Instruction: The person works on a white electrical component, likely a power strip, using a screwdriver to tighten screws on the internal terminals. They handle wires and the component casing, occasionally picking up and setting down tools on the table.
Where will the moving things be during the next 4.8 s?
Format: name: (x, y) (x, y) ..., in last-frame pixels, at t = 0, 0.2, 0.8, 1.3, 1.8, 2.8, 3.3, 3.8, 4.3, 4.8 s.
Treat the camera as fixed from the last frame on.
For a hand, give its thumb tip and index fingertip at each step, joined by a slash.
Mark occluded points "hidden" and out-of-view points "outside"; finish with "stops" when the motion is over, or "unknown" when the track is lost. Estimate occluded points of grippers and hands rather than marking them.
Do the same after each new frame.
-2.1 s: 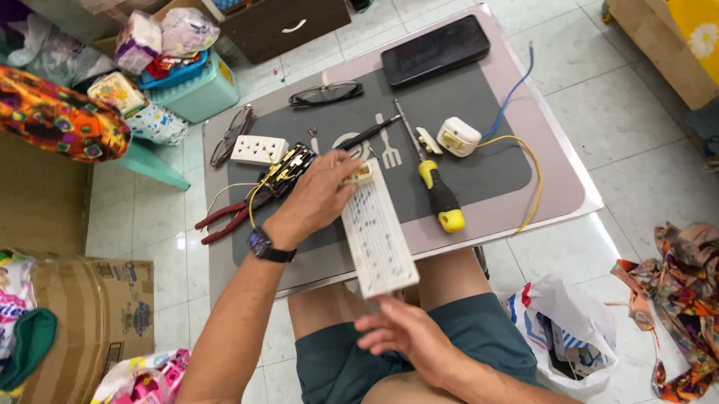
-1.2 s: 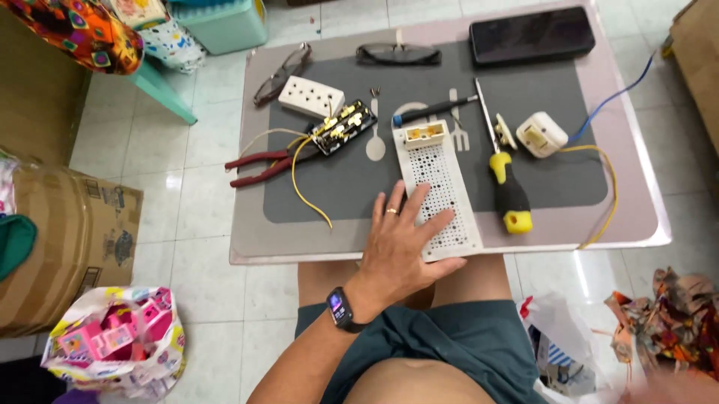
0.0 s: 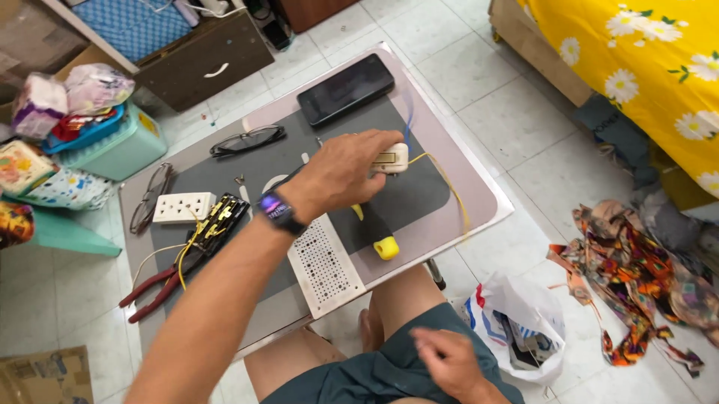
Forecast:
white switch with blue and yellow wires: (390, 158) (366, 170) (311, 220) (281, 195) (192, 215) (215, 294) (257, 295) (255, 305) (247, 314) (251, 312)
left hand: (375, 176)/(399, 144) (351, 191)/(379, 141) (298, 253)/(304, 209) (270, 214)/(264, 164) (167, 222)/(163, 186) (222, 305)/(208, 256) (275, 311)/(266, 265) (225, 280)/(240, 253) (223, 272)/(237, 263) (222, 266)/(229, 260)
right hand: (422, 341)/(414, 335) (504, 291)/(480, 294) (318, 245)/(312, 246) (326, 242)/(320, 197) (276, 301)/(276, 284) (334, 215)/(345, 224) (312, 210)/(303, 200) (303, 200)/(292, 194) (304, 205)/(291, 201) (307, 211)/(298, 207)

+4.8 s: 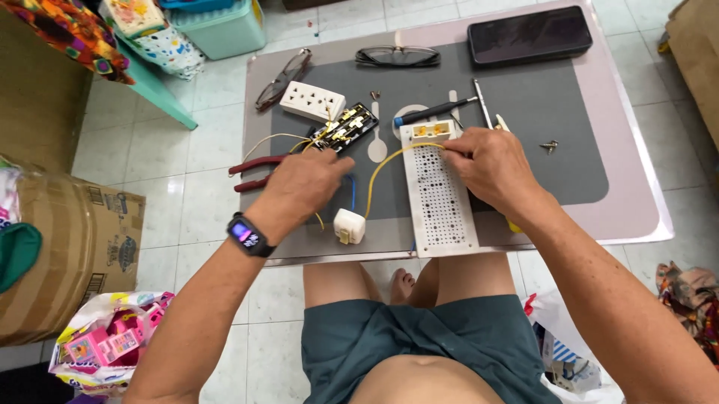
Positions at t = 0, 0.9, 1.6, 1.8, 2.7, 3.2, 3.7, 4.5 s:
white switch with blue and yellow wires: (349, 227) (398, 208) (434, 216) (455, 221) (460, 220) stops
left hand: (335, 173)/(342, 170) (395, 158)/(393, 157) (410, 150)/(415, 147) (422, 147)/(431, 142) (431, 140)/(437, 139) (429, 135)/(436, 134) (428, 131)/(437, 130) (431, 137)/(429, 149)
right hand: (447, 152)/(438, 144) (399, 220)/(431, 183) (462, 180)/(435, 191) (488, 173)/(462, 171) (492, 176)/(469, 164) (464, 199)/(471, 167) (445, 215)/(464, 174) (449, 218)/(470, 174)

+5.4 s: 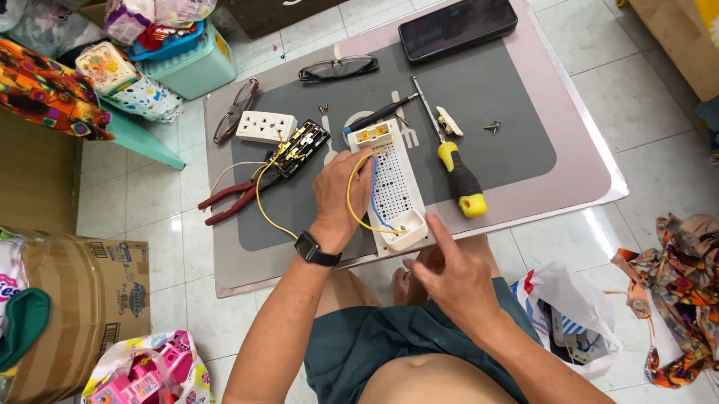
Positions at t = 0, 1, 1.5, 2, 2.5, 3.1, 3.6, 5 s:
white perforated board with fuse holder: (391, 187) (384, 184) (372, 191) (393, 186) (399, 182) (409, 177) (410, 181) (362, 223)
white switch with blue and yellow wires: (406, 229) (410, 228) (414, 206) (440, 196) (441, 197) (439, 194) (441, 190) (432, 227)
left hand: (369, 160)/(376, 154) (385, 168)/(367, 149) (332, 179)/(327, 152) (356, 169)/(347, 155) (328, 171)/(336, 166) (322, 186)/(327, 179) (339, 181)/(342, 154) (316, 228)/(304, 184)
right hand: (415, 265)/(431, 216) (398, 235)/(400, 235) (422, 197)/(406, 202) (461, 168)/(422, 191) (459, 173)/(414, 202) (455, 171)/(407, 202) (442, 176)/(387, 183) (451, 226)/(425, 219)

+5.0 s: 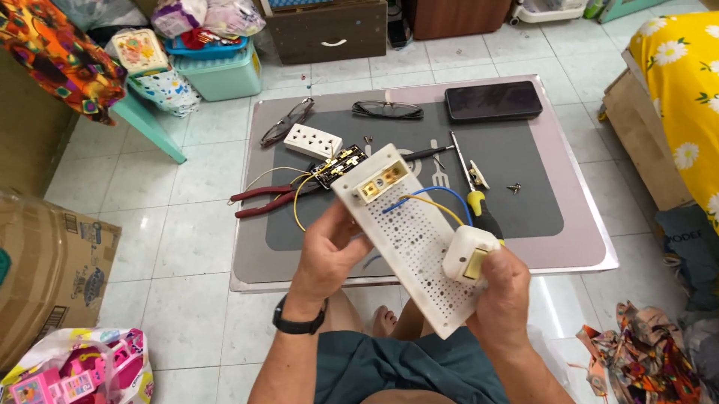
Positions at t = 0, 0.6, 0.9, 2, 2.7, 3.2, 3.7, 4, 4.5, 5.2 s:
white perforated board with fuse holder: (412, 239) (424, 237) (416, 239) (420, 197) (400, 229) (401, 235) (385, 223) (384, 214) (388, 208) (418, 204)
white switch with blue and yellow wires: (471, 255) (474, 260) (430, 282) (380, 197) (364, 177) (361, 200) (372, 225) (381, 221) (349, 206) (405, 175)
left hand: (378, 233)/(373, 194) (383, 223)/(367, 196) (374, 222)/(365, 245) (385, 229)/(346, 180) (361, 189)/(355, 169) (370, 211)/(360, 181) (399, 240)/(363, 182) (397, 234)/(373, 175) (383, 219)/(345, 150) (416, 234)/(390, 159)
right hand: (495, 255)/(460, 249) (495, 265)/(464, 258) (480, 276)/(463, 234) (439, 227)/(457, 198) (424, 259)/(433, 226) (422, 242)/(429, 224) (409, 245)/(413, 210) (424, 233)/(418, 209) (398, 188)/(396, 185) (408, 198)/(426, 205)

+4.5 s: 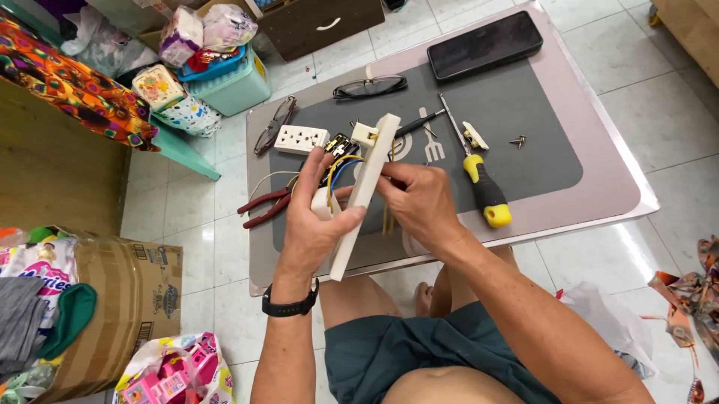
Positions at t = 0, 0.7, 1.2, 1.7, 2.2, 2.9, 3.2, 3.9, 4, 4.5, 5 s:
white perforated board with fuse holder: (365, 196) (385, 190) (381, 203) (386, 211) (388, 202) (395, 212) (392, 213) (388, 212) (389, 214) (392, 220) (393, 211)
white switch with blue and yellow wires: (325, 203) (372, 160) (367, 170) (371, 186) (366, 181) (378, 189) (377, 187) (371, 188) (371, 191) (374, 199) (387, 194)
left hand: (359, 210)/(312, 147) (388, 221)/(347, 149) (381, 228)/(340, 162) (388, 241)/(356, 168) (367, 190)/(352, 165) (380, 208)/(364, 169) (374, 206)/(371, 164) (370, 193)/(362, 156) (367, 197)/(359, 157) (374, 216)/(358, 173) (378, 211)/(375, 181)
right hand: (373, 174)/(371, 171) (385, 182)/(407, 185) (391, 176)/(399, 177) (388, 192)/(395, 201) (411, 189)/(395, 172) (398, 199)/(399, 175) (399, 197)/(396, 176) (396, 193)/(399, 153) (392, 201)/(401, 152) (396, 215)/(403, 179) (418, 187)/(408, 167)

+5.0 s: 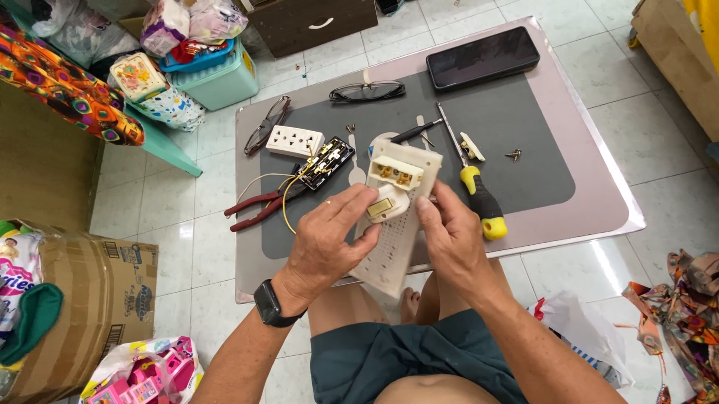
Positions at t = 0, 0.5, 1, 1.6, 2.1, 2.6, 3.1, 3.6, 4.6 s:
white perforated board with fuse holder: (393, 222) (392, 229) (394, 242) (404, 247) (410, 254) (411, 259) (411, 271) (412, 281) (413, 280)
white switch with blue and yellow wires: (388, 204) (387, 209) (386, 217) (394, 224) (408, 233) (410, 246) (408, 258) (411, 270) (414, 264)
left hand: (377, 221)/(377, 192) (382, 226)/(378, 185) (379, 233)/(375, 209) (378, 236)/(384, 222) (392, 253)/(400, 241) (395, 264)/(390, 250) (391, 275)/(376, 257) (397, 288)/(382, 253) (396, 277)/(399, 246)
right hand: (421, 200)/(410, 178) (423, 195)/(404, 178) (419, 204)/(400, 188) (423, 208)/(406, 191) (435, 211)/(413, 194) (434, 237)/(417, 203) (421, 268)/(423, 216) (430, 265)/(420, 227) (440, 258)/(411, 220)

